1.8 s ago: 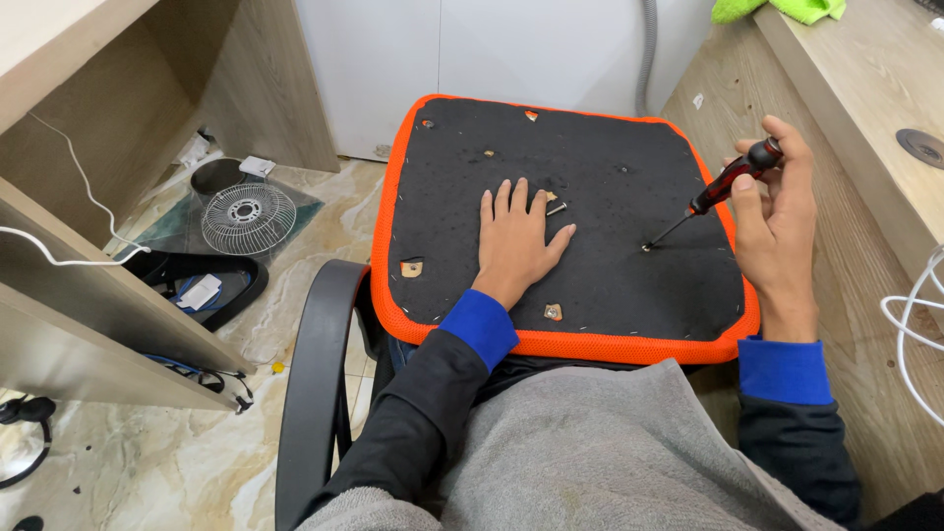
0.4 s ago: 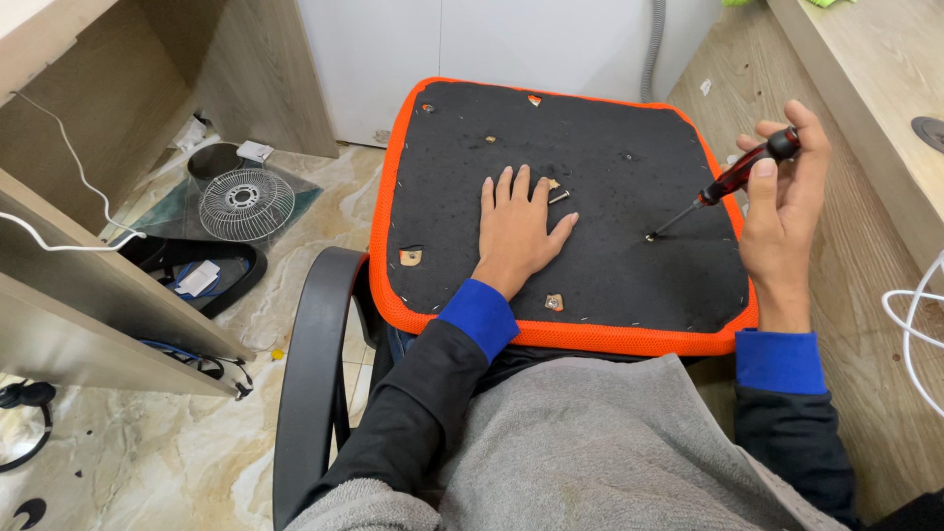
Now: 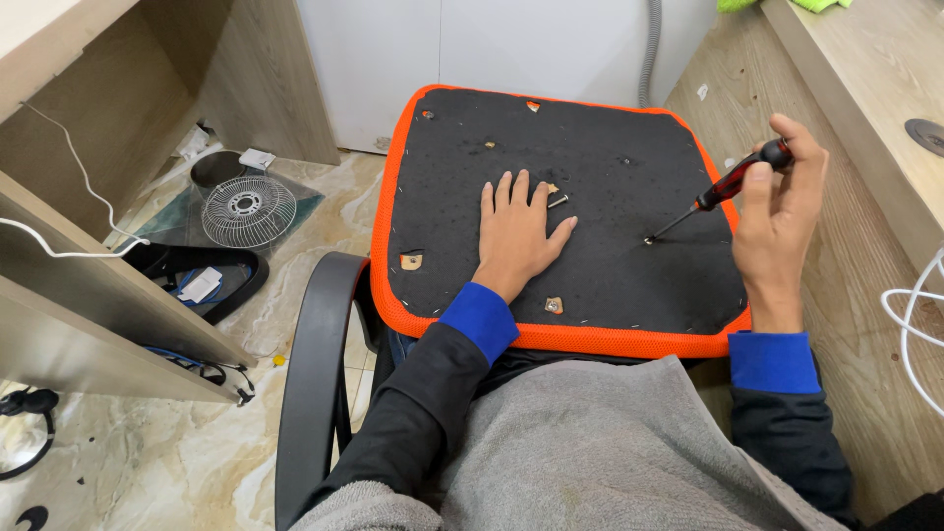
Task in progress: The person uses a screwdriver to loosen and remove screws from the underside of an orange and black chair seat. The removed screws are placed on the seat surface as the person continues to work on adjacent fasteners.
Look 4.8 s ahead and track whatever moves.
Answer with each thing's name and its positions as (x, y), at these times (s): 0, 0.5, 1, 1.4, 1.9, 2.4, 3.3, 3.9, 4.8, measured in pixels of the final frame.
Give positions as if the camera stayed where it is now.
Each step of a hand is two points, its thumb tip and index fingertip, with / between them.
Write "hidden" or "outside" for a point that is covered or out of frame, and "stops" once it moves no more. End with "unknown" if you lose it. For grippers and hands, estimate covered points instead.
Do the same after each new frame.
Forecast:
red and black screwdriver: (721, 189) (722, 190) (718, 188) (721, 185) (718, 184) (721, 186) (731, 191) (755, 207) (788, 225)
left hand: (570, 222)/(542, 183) (570, 222)/(543, 183) (570, 221)/(543, 183) (570, 222)/(543, 182) (570, 221)/(543, 183) (570, 221)/(543, 183) (569, 221)/(541, 179) (571, 222)/(545, 183) (561, 186)/(560, 174)
right hand: (751, 165)/(775, 125) (746, 173)/(778, 128) (750, 173)/(772, 124) (749, 168)/(777, 123) (746, 182)/(774, 131) (746, 175)/(779, 130) (704, 187)/(724, 182) (699, 231)/(775, 221) (732, 225)/(766, 225)

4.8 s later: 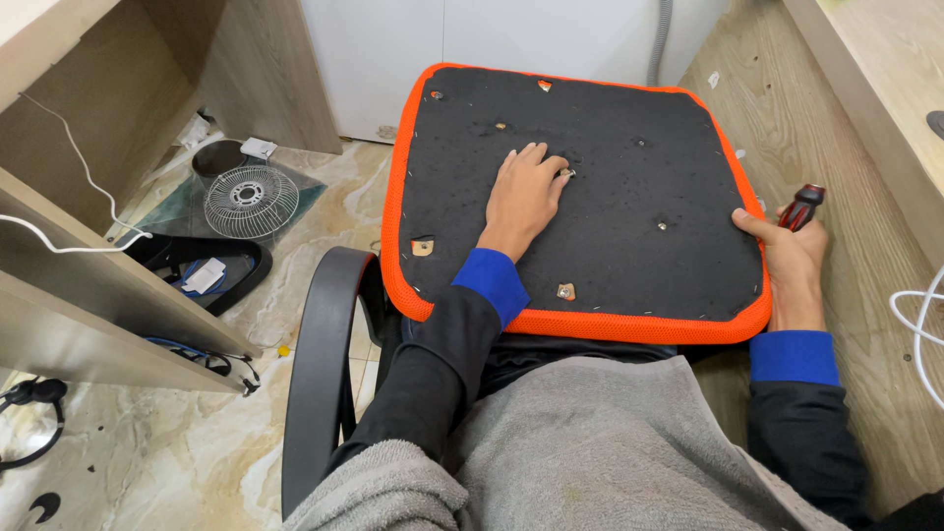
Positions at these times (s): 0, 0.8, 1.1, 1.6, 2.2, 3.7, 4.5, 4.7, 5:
red and black screwdriver: (797, 215) (828, 179) (748, 181) (664, 223) (650, 233) (613, 223) (645, 231) stops
left hand: (564, 176)/(562, 164) (590, 238)/(585, 194) (568, 278)/(563, 238) (564, 296)/(559, 284) (568, 305)/(558, 291) (554, 286)/(554, 278) (516, 235)/(499, 187) (493, 218)/(429, 175) (482, 222)/(407, 173)
right hand: (739, 216)/(774, 215) (821, 152)/(821, 150) (864, 162)/(767, 167) (761, 190)/(670, 208) (750, 206)/(656, 211) (597, 238)/(649, 159) (749, 202)/(671, 194) (750, 196)/(666, 208) (746, 202)/(667, 194)

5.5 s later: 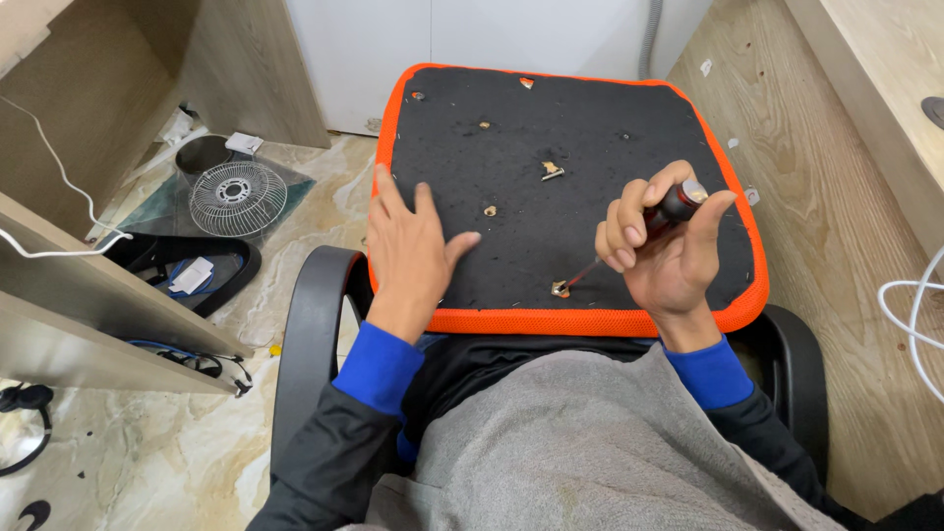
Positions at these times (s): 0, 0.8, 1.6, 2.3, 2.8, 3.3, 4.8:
red and black screwdriver: (640, 230) (623, 239) (625, 238) (631, 238) (623, 237) (625, 227) (631, 237)
left hand: (482, 235)/(419, 173) (581, 302)/(559, 221) (579, 307)/(557, 223) (559, 296)/(543, 222) (524, 239)/(514, 200) stops
right hand: (739, 196)/(652, 210) (715, 205)/(643, 213) (720, 194)/(640, 220) (732, 195)/(648, 219) (728, 200)/(637, 214) (719, 183)/(639, 204) (727, 187)/(646, 222)

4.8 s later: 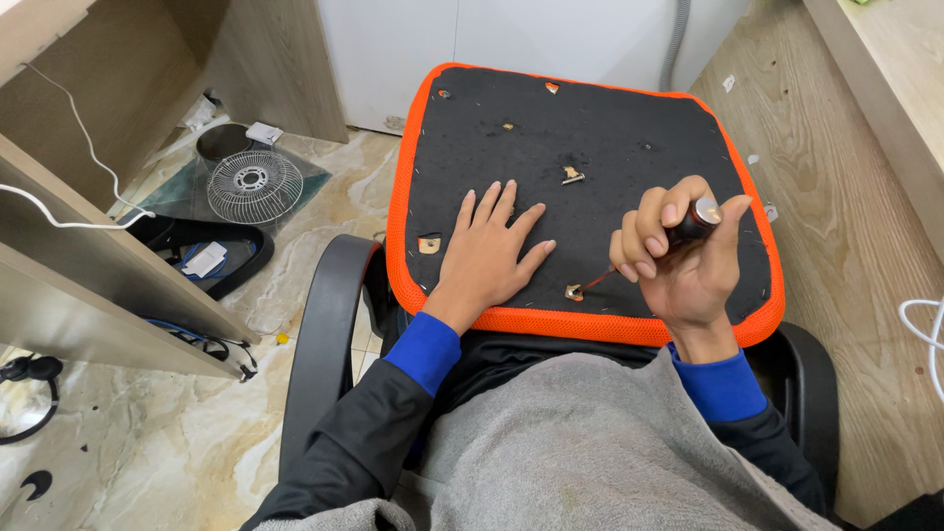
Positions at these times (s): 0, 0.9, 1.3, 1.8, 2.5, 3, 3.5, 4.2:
right hand: (756, 198)/(671, 229) (755, 208)/(671, 217) (745, 200)/(661, 227) (763, 208)/(670, 225) (752, 203)/(672, 221) (758, 197)/(672, 229) (769, 203)/(678, 207) (757, 206)/(676, 204)

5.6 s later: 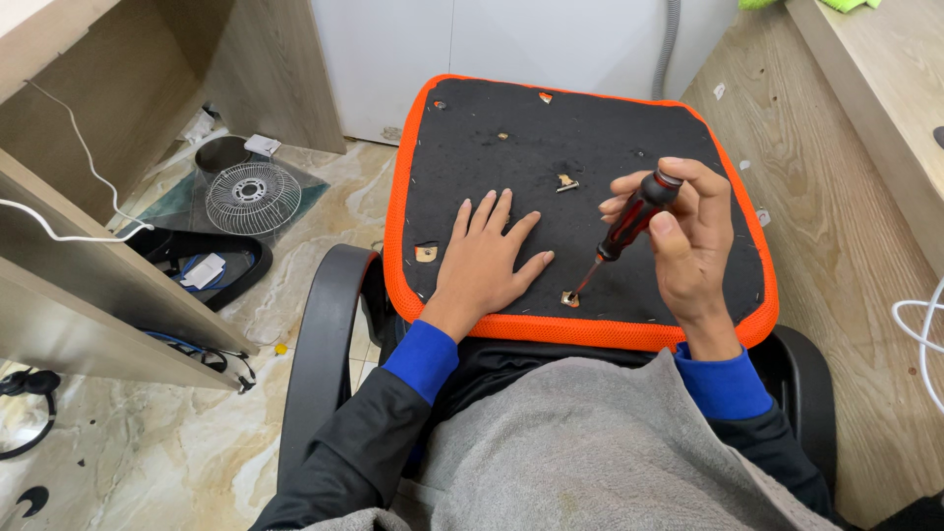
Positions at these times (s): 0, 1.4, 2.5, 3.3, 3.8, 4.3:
red and black screwdriver: (625, 229) (624, 232) (628, 231) (636, 246) (631, 237) (625, 237)
left hand: (548, 256)/(533, 212) (564, 274)/(540, 213) (567, 273)/(541, 212) (560, 267)/(534, 210) stops
right hand: (648, 215)/(664, 168) (644, 216)/(663, 173) (655, 212)/(669, 164) (667, 231)/(668, 186) (649, 222)/(664, 167) (636, 221)/(655, 165)

